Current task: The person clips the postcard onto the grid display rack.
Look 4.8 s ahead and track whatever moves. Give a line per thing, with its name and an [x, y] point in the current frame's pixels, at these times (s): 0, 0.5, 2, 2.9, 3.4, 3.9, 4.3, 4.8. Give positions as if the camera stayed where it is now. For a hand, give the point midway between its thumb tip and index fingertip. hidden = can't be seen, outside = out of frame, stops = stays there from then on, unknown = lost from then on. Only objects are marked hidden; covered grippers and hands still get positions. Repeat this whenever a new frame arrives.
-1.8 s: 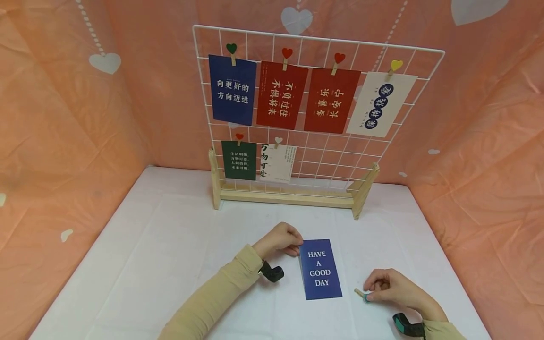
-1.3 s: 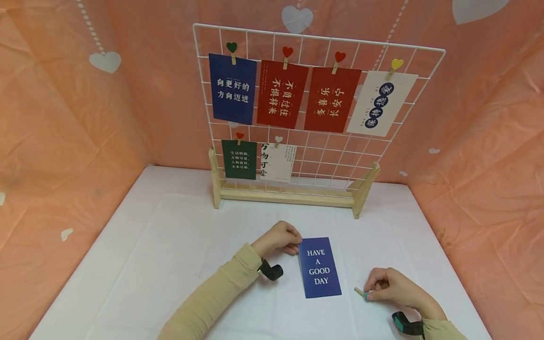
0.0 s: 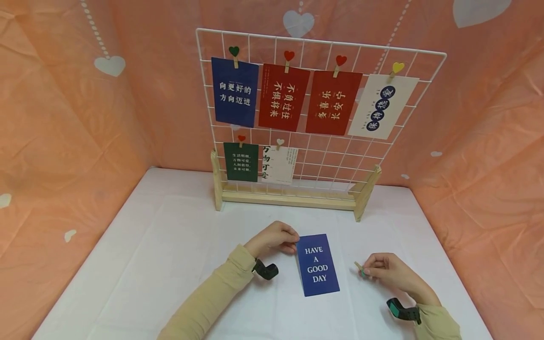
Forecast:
blue "HAVE A GOOD DAY" postcard: [317, 264] [309, 252] [300, 223] [306, 210] [308, 206] [310, 199] [311, 192] [313, 184]
wooden clip with teal heart: [361, 269] [359, 254] [339, 224] [331, 212] [330, 202] [328, 194] [329, 185] [330, 177]
left hand: [296, 240] [287, 231] [279, 201] [285, 189] [287, 186] [291, 179] [294, 173] [297, 167]
right hand: [361, 272] [357, 255] [339, 223] [331, 209] [330, 200] [329, 192] [330, 183] [330, 174]

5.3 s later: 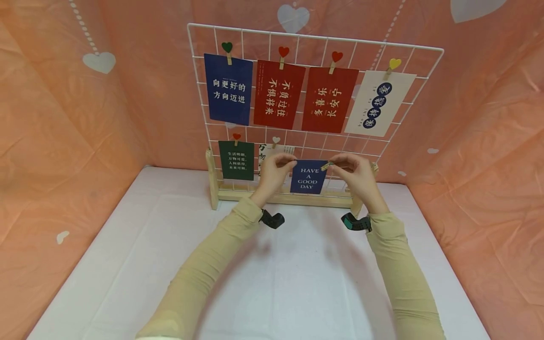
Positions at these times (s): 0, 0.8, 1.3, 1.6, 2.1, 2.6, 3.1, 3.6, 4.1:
wooden clip with teal heart: [326, 166] [323, 161] [322, 155] [322, 152] [322, 150] [321, 149] [320, 150] stops
left hand: [293, 160] [296, 154] [296, 151] stops
right hand: [328, 163] [323, 157] [322, 152] [322, 149] [322, 147] [321, 146] [318, 146] [316, 144] [314, 144]

